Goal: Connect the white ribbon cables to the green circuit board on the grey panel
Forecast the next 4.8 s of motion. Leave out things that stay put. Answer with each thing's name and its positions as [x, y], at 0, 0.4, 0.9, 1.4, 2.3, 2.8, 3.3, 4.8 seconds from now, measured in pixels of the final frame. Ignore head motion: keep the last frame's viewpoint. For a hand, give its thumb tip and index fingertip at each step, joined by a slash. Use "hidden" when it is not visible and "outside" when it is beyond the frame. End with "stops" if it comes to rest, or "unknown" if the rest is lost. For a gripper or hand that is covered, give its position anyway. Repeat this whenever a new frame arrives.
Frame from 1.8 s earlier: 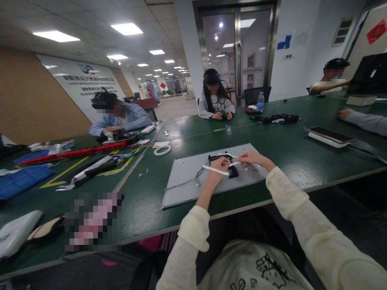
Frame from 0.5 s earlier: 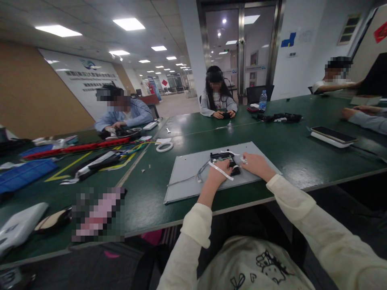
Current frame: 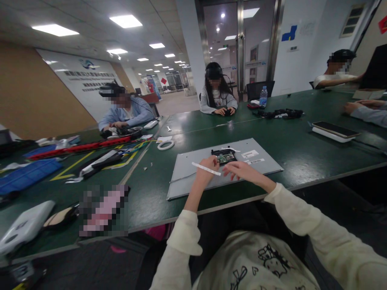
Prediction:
white ribbon strip: [206, 168] [198, 160] [198, 166] [198, 167] [199, 165] [197, 168] [198, 169] [201, 170]
left hand: [217, 165]/[217, 165] [198, 160]/[197, 161] [192, 162]/[196, 158] [199, 165]/[201, 157] [200, 174]/[204, 172] [199, 174]/[201, 159] [199, 175]/[207, 165] [207, 174]/[205, 166]
right hand: [226, 167]/[224, 173] [208, 166]/[210, 174] [204, 171]/[200, 172] [207, 170]/[204, 171] [206, 163]/[203, 163] [205, 170]/[201, 171] [205, 172]/[206, 172] [219, 181]/[213, 183]

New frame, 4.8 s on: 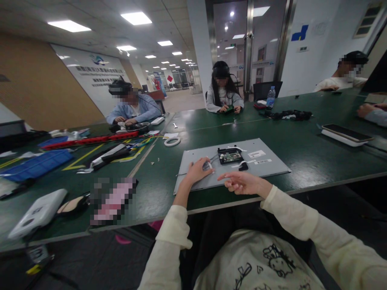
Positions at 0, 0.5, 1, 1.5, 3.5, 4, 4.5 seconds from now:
grey flat panel: [230, 165] [230, 165] [230, 165] [234, 161] [290, 143] stops
green circuit board in black bracket with wires: [230, 156] [230, 156] [228, 155] [232, 153] hidden [279, 136] [274, 131]
white ribbon strip: [210, 165] [209, 163] [265, 131] stops
left hand: [213, 170]/[211, 162] [213, 169]/[209, 163] [209, 164]/[208, 158] [192, 157]/[192, 152] [199, 164]/[203, 161] [199, 164]/[203, 161] [201, 165]/[205, 164]
right hand: [226, 177]/[220, 179] [236, 156]/[232, 153] [244, 180]/[232, 161] [244, 179]/[236, 164] unknown

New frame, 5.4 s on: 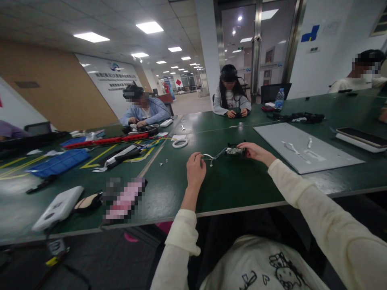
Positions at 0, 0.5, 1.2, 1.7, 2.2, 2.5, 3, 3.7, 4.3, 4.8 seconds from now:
green circuit board in black bracket with wires: [236, 151] [236, 151] [241, 140] [239, 146] [238, 152] stops
white ribbon strip: [207, 156] [209, 156] [212, 156] [198, 142] [209, 145] [220, 151] [218, 150] [201, 161] [212, 153] [205, 157]
left hand: [202, 161]/[205, 157] [203, 161]/[205, 156] [207, 155]/[211, 153] [195, 147]/[196, 144] [205, 147]/[204, 148] [215, 152]/[213, 154] [211, 152]/[210, 154] [214, 153]/[211, 158] [212, 152]/[211, 157] [217, 159]/[216, 162]
right hand: [241, 148]/[239, 146] [242, 150]/[239, 148] [247, 143]/[246, 140] [244, 147]/[242, 145] [243, 145]/[244, 144] [221, 145]/[222, 155] [223, 149]/[226, 153] [209, 158]/[214, 165] [216, 156]/[224, 165] [211, 157]/[214, 167]

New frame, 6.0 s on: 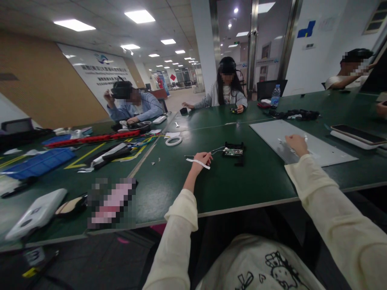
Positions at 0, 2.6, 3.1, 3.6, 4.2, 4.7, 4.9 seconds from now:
white ribbon strip: [198, 163] [198, 162] [198, 163] [198, 162] [202, 165] [217, 156] [218, 155]
white ribbon strip: [283, 144] [195, 170] [191, 169] [195, 170] [200, 171] [214, 158] [216, 158]
white ribbon strip: [306, 139] [231, 131] [185, 179] [193, 177] [196, 178] [210, 162] [212, 163]
left hand: [211, 153]/[212, 159] [209, 152]/[210, 158] [208, 155]/[209, 162] [210, 152]/[211, 159] [213, 154]/[214, 153] [233, 157]/[229, 145] [234, 158]/[229, 148]
right hand: [287, 137]/[286, 140] [238, 133]/[233, 130] [192, 176]/[185, 178] [223, 145]/[226, 136] [263, 142]/[266, 140] [260, 142]/[264, 139] [258, 143]/[262, 139]

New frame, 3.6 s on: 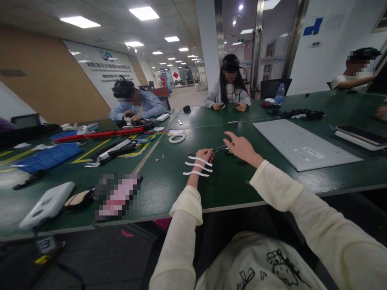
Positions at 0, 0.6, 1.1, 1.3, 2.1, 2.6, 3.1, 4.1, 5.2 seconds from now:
grey flat panel: [302, 143] [301, 144] [299, 143] [296, 141] [261, 149] [234, 157] [224, 161] [221, 167] [222, 168]
green circuit board in black bracket with wires: [235, 150] [235, 150] [236, 149] [237, 149] [218, 137] [217, 139] [223, 148] [226, 155] [226, 156]
white ribbon strip: [201, 160] [205, 162] [219, 154] [221, 153] [198, 146] [197, 147] [205, 156] [210, 163] [211, 164]
white ribbon strip: [198, 166] [202, 168] [215, 156] [216, 156] [193, 151] [192, 152] [201, 161] [206, 168] [206, 169]
white ribbon strip: [196, 173] [198, 175] [211, 160] [213, 160] [188, 158] [186, 159] [195, 167] [201, 174] [201, 176]
left hand: [212, 149]/[213, 156] [215, 152]/[216, 151] [236, 155]/[232, 143] [236, 156]/[232, 146] [217, 144]/[212, 136] [216, 145]/[211, 136] [222, 153]/[216, 147] [225, 161]/[218, 154] [226, 160]/[221, 148]
right hand: [226, 143]/[229, 134] [266, 141]/[269, 139] [263, 141]/[266, 138] [260, 142]/[264, 138] [236, 161]/[234, 153] [232, 185]/[222, 175] [255, 145]/[257, 139] [250, 149]/[251, 143] [245, 144]/[242, 139]

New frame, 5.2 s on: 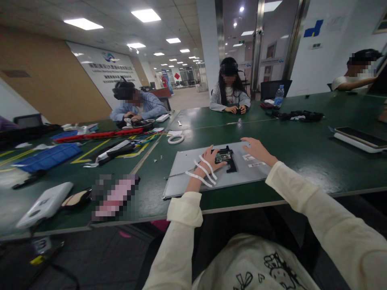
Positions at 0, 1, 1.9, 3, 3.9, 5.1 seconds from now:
white ribbon strip: [209, 165] [205, 155] [209, 156] [218, 156] [217, 157] [231, 155]
white ribbon strip: [204, 171] [204, 162] [224, 147] [228, 152] [229, 151] [225, 149]
white ribbon strip: [199, 177] [204, 171] [206, 170] [211, 167] [210, 167] [198, 178]
left hand: [224, 162]/[219, 150] [206, 144]/[209, 138] [212, 146]/[216, 139] [221, 152]/[225, 150] [222, 150]/[222, 145] [225, 152]/[225, 162]
right hand: [243, 146]/[240, 140] [219, 165]/[219, 167] [233, 151]/[233, 153] [235, 154]/[236, 158] [237, 155]/[237, 152] [238, 152]/[241, 158]

